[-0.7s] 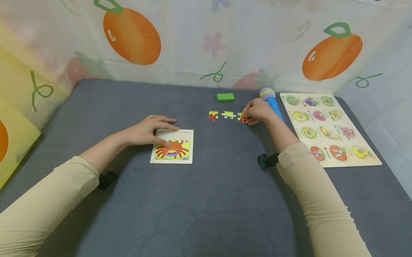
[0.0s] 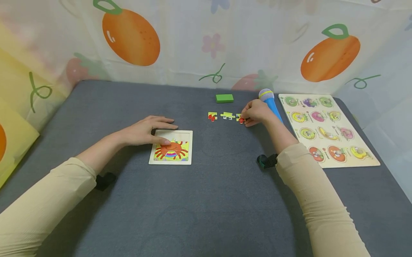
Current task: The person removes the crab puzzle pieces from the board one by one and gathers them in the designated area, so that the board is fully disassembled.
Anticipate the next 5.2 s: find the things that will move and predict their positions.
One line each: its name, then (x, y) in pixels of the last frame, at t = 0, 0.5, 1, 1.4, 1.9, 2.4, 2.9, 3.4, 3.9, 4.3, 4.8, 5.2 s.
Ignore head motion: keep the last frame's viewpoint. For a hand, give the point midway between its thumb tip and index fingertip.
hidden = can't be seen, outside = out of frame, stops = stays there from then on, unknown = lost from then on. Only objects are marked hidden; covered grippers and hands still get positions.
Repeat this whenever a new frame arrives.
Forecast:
left hand: (170, 136) (161, 139) stops
right hand: (237, 116) (237, 116) (237, 116) (233, 113) (201, 118) (179, 128) (164, 139) (162, 145) stops

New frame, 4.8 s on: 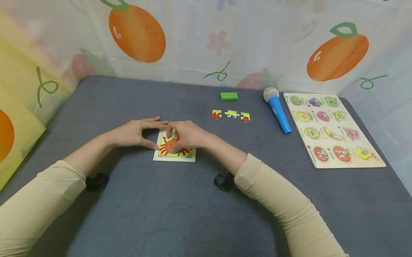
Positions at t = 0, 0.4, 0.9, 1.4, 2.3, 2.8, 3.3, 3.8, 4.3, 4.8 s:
yellow edge puzzle piece with crab's left side: (165, 143) (165, 143) (166, 143) (166, 141) (166, 140) (171, 137) (184, 133) (197, 126) (206, 122) (215, 123)
right hand: (166, 144) (166, 144) (166, 143) (166, 139) (166, 138) (170, 133) (181, 128) (193, 123) (204, 120) (214, 121)

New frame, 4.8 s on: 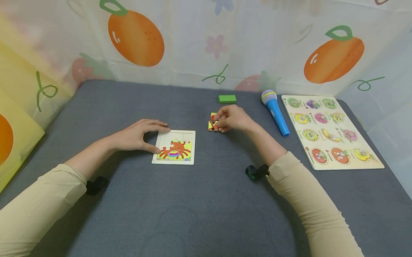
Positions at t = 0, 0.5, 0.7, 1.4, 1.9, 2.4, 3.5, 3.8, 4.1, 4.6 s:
right hand: (212, 123) (214, 125) (214, 126) (214, 126) (214, 126) (213, 123) (184, 132) (177, 138) (174, 142) (174, 146)

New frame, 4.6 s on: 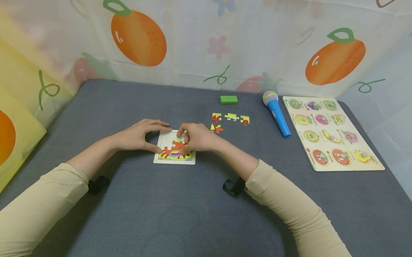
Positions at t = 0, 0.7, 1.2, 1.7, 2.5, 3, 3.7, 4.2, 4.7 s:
orange puzzle piece with crab face: (176, 146) (176, 146) (176, 146) (176, 145) (175, 144) (177, 144) (177, 144) (181, 139) (191, 135)
right hand: (176, 146) (176, 146) (176, 147) (176, 146) (176, 144) (178, 138) (176, 138) (180, 133) (189, 128)

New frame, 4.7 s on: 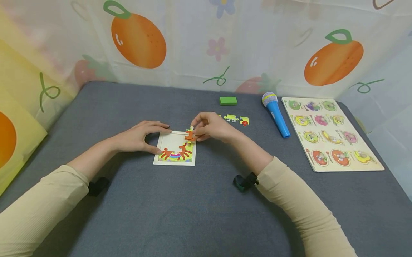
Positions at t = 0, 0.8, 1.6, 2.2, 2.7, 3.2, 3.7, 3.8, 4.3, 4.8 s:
orange puzzle piece with crab face: (191, 136) (213, 129) (230, 127) (230, 131) stops
right hand: (189, 129) (212, 123) (228, 122) (229, 126) (228, 127) (227, 127) (227, 126) (228, 125) (223, 122) (214, 125)

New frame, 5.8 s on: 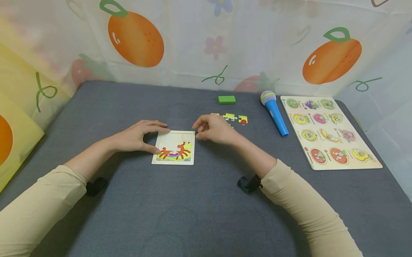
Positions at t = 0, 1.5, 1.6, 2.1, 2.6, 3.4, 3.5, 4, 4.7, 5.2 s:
yellow edge puzzle piece with crab's right side: (185, 146) (185, 146) (185, 146) (185, 147) (185, 146) (184, 146) (183, 146) (183, 144) (192, 137) (202, 133)
right hand: (192, 133) (181, 149) (181, 149) (181, 150) (181, 149) (180, 147) (180, 146) (180, 141) (188, 134) (197, 129)

